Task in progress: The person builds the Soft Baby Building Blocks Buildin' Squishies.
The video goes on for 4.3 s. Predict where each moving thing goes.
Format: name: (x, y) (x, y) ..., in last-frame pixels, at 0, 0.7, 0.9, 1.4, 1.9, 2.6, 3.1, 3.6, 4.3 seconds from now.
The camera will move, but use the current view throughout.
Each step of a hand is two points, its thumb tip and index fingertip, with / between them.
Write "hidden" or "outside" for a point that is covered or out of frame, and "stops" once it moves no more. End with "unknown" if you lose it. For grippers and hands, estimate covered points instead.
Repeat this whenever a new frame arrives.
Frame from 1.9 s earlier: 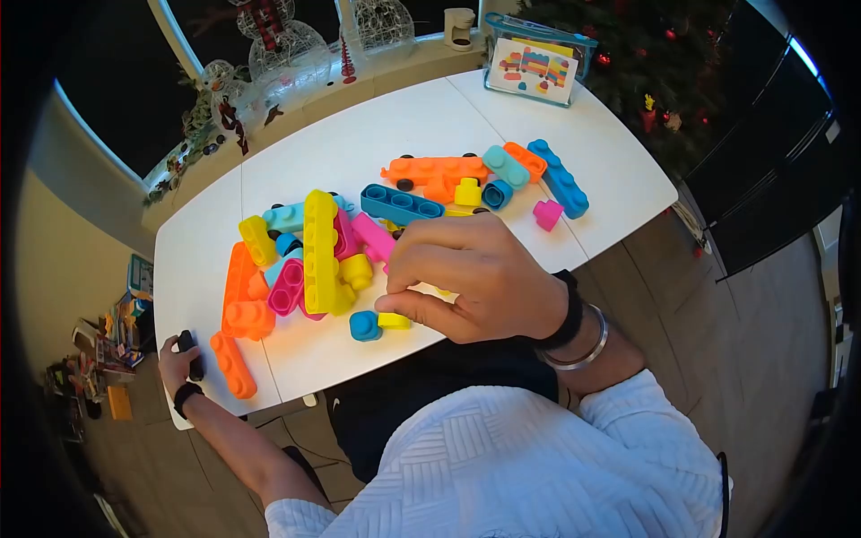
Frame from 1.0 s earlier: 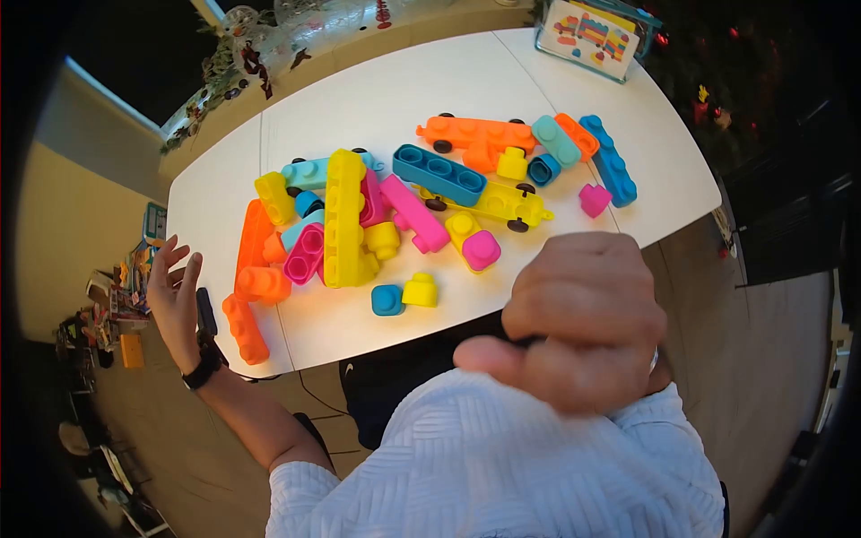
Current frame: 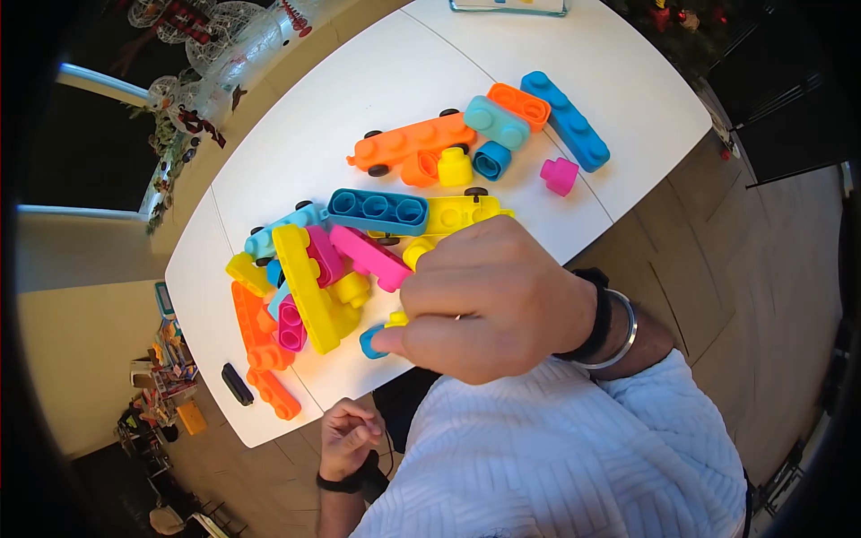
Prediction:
orange wheeled base block: (412, 141) (412, 141) (412, 141) (412, 141) (412, 141) (396, 126) (340, 189) (417, 379) (389, 330)
yellow single-stud block: (397, 320) (397, 320) (397, 320) (397, 320) (397, 320) (397, 320) (397, 320) (397, 320) (365, 305)
blue single-stud block: (373, 342) (373, 342) (373, 342) (373, 342) (373, 342) (373, 342) (373, 342) (373, 342) (346, 312)
left hand: (365, 427)/(365, 412) (459, 359)/(456, 350) (478, 323)/(470, 311) (463, 378)/(464, 367) (329, 402)/(320, 400) (313, 393)/(308, 394) (351, 392)/(340, 382) (401, 422)/(361, 371) (370, 364)/(344, 339)
right hand: (397, 344)/(434, 336) (427, 287)/(481, 288) (460, 239)/(505, 247) (466, 246)/(500, 249) (445, 138)/(442, 126) (425, 132)/(400, 106) (395, 179)/(321, 157) (456, 386)/(412, 356) (408, 334)/(370, 297)

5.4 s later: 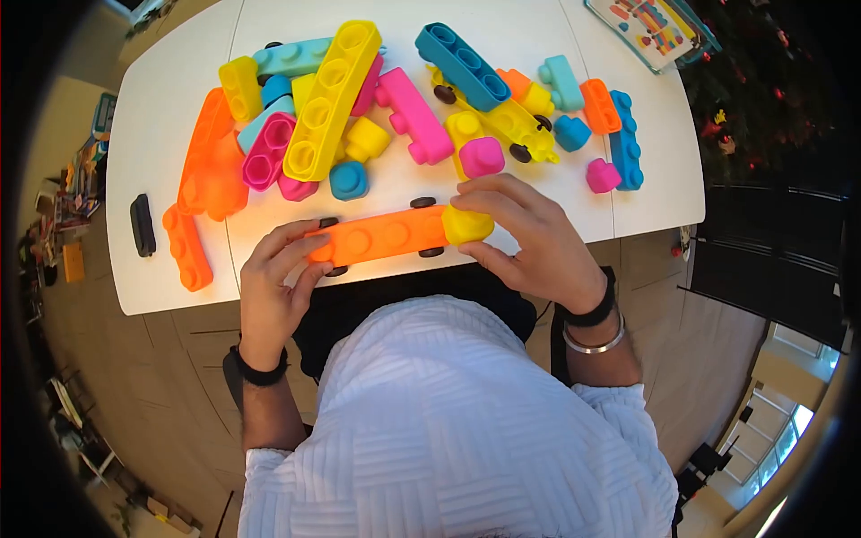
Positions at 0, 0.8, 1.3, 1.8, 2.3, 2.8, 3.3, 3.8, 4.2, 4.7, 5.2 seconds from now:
orange wheeled base block: (393, 234) (389, 234) (382, 235) (389, 237) (389, 237) (377, 228) (371, 214) (358, 245) (356, 242) hidden hidden
yellow single-stud block: (465, 225) (437, 225) (439, 226) (442, 226) (442, 226) (430, 218) (435, 228) (432, 222) stops
blue three-stud block: (463, 66) (463, 66) (463, 66) (470, 57) (449, 71) (348, 267) (359, 239) (352, 241) (350, 236) (372, 232) (379, 229)
orange two-stud block: (213, 192) (213, 192) (213, 192) (213, 192) (213, 192) (213, 192) (213, 192) (213, 192) (218, 214) (323, 240) (334, 238)
left hand: (323, 263)/(320, 235) (327, 258)/(324, 232) (317, 262)/(304, 234) (291, 265)/(285, 254) (288, 266)/(255, 229) (337, 294)/(344, 243) (357, 263)/(353, 210) (260, 224)/(232, 168) (227, 232)/(219, 185) (330, 258)/(339, 210) (337, 258)/(354, 200)
right hand: (462, 248)/(455, 205) (578, 161)/(597, 135) (569, 148)/(577, 124) (490, 106)/(484, 89) (513, 138)/(511, 126) (428, 264)/(417, 240) (437, 245)/(414, 208) (430, 244)/(399, 216) (427, 245)/(397, 215) stops

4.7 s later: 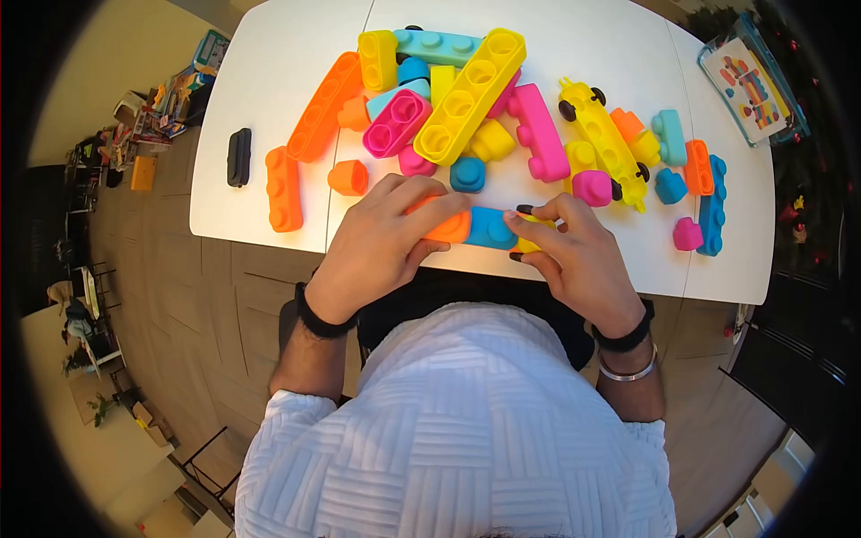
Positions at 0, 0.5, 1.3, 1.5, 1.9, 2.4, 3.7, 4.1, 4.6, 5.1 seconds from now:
orange two-stud block: (698, 167) (698, 167) (698, 167) (698, 167) (698, 167) (688, 164) (488, 233) (479, 232) (524, 241) (521, 239)
left hand: (436, 239)/(461, 197) (440, 242)/(475, 193) (450, 245)/(475, 196) (455, 244)/(476, 195) (455, 249)/(482, 196) (455, 250)/(479, 197) (449, 246)/(475, 195) (444, 246)/(466, 190) (451, 251)/(476, 192) (463, 267)/(449, 178)
right hand: (527, 256)/(509, 218) (525, 256)/(507, 215) (529, 254)/(513, 219) (528, 257)/(513, 218) (684, 175)/(705, 159) (685, 189)/(703, 178) (496, 248)/(490, 208) (495, 240)/(484, 207) (529, 274)/(554, 198) (694, 202)/(711, 187)

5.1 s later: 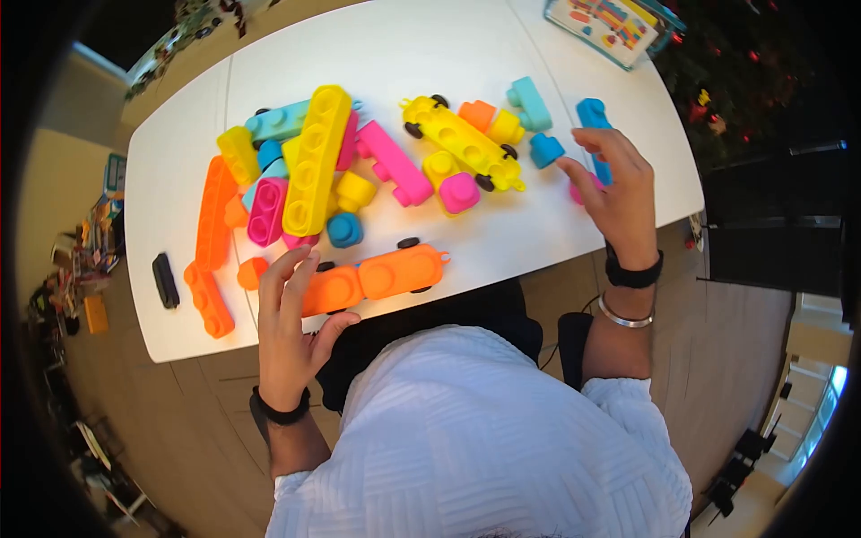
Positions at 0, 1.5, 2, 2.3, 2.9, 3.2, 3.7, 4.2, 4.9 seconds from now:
orange two-stud block: (328, 292) (345, 287) (349, 285) (346, 285) (298, 293) (290, 296) (287, 297) (309, 292) (329, 289)
orange two-stud block: (400, 272) (401, 274) (408, 267) (409, 265) (346, 266) (339, 279) (336, 282) (361, 277) hidden
blue single-stud block: (545, 151) (428, 265) (436, 263) (443, 258) (374, 245) (371, 266) (365, 270) (420, 257) (425, 258)
yellow single-stud block: (354, 191) (354, 191) (354, 191) (354, 191) (354, 191) (354, 191) (358, 186) (368, 249) (378, 279)
left hand: (361, 316)/(314, 248) (335, 306)/(313, 293) (337, 302)/(317, 292) (340, 306)/(320, 289) (291, 311)/(274, 299) (280, 309)/(263, 300) (277, 310)/(262, 299) (299, 307)/(284, 291) (320, 305)/(304, 288)
right hand: (563, 158)/(575, 134) (432, 289)/(418, 265) (450, 280)/(427, 270) (452, 271)/(437, 261) (372, 257)/(359, 217) (352, 214)/(339, 200) (384, 210)/(353, 182) (369, 277)/(347, 232) (378, 309)/(360, 281)

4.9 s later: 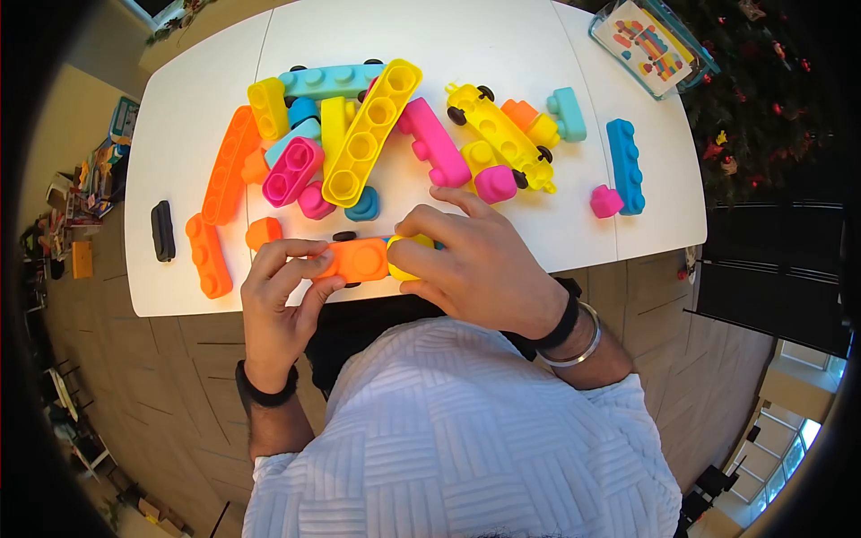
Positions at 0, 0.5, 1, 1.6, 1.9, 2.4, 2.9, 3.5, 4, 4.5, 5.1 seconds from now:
blue single-stud block: (450, 244) (453, 246) (443, 249) (454, 245) (454, 245) (460, 254) (490, 250) (547, 242) hidden hidden hidden
yellow single-stud block: (409, 257) (406, 253) (403, 254) (410, 253) (410, 253) (422, 253) (445, 247) hidden hidden hidden hidden
yellow two-stud block: (480, 160) (478, 158) (493, 148) (315, 285) (338, 270) (355, 263) (387, 261) (447, 270) hidden hidden hidden
pink single-stud block: (495, 184) (490, 186) (533, 186) (504, 209) (490, 203) (489, 199) stops
long yellow four-stud block: (371, 133) (371, 133) (371, 133) (371, 133) (371, 133) (371, 133) (391, 129) (394, 221) (427, 268) (423, 258) (412, 258)
left hand: (339, 276)/(326, 256) (339, 277)/(324, 258) (342, 280)/(323, 246) (350, 318)/(294, 274) (365, 296)/(312, 262) (378, 305)/(369, 222) (368, 207)/(344, 146) (256, 247)/(260, 220) (375, 299)/(360, 236) (367, 291)/(365, 235) (358, 289)/(350, 238)
right hand: (404, 288)/(394, 256) (475, 210)/(476, 169) (509, 198)/(522, 171) (480, 248)/(486, 205) (478, 225)/(472, 189) (468, 253)/(450, 221) (448, 286)/(434, 254) (481, 250)/(528, 217) (461, 290)/(442, 226) (450, 297)/(436, 214) (560, 143)/(571, 114)

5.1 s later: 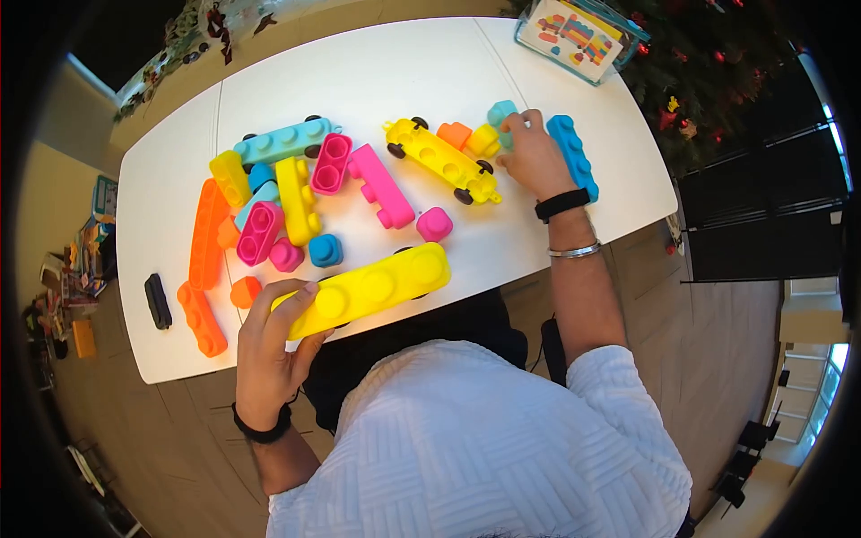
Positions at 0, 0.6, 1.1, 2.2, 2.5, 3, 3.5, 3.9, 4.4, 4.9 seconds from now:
pink single-stud block: (435, 225) (435, 225) (435, 225) (431, 228) (434, 267) (418, 285) (425, 275) (449, 266) (436, 280) (726, 205)
long yellow four-stud block: (361, 291) (319, 309) (328, 287) (352, 304) (355, 305) (354, 309) (367, 302) (388, 296) (369, 303) (667, 133)
light blue two-stud block: (504, 121) (375, 286) (347, 314) (337, 306) (341, 304) (338, 306) (350, 299) (372, 293) (355, 299) (708, 145)
left hand: (330, 327)/(311, 283) (331, 326)/(316, 283) (318, 329)/(307, 282) (302, 337)/(283, 289) (311, 330)/(287, 286) (314, 328)/(289, 286) (326, 324)/(301, 281) (346, 319)/(320, 278) (337, 319)/(280, 259) (347, 325)/(306, 281)
right hand: (502, 154)/(505, 123) (422, 299)/(361, 264) (385, 328)/(331, 304) (437, 246)/(421, 209) (427, 304)/(411, 217) (417, 312)/(390, 253) (471, 311)/(457, 216) (454, 291)/(431, 218) (426, 304)/(411, 262) (626, 190)/(641, 162)

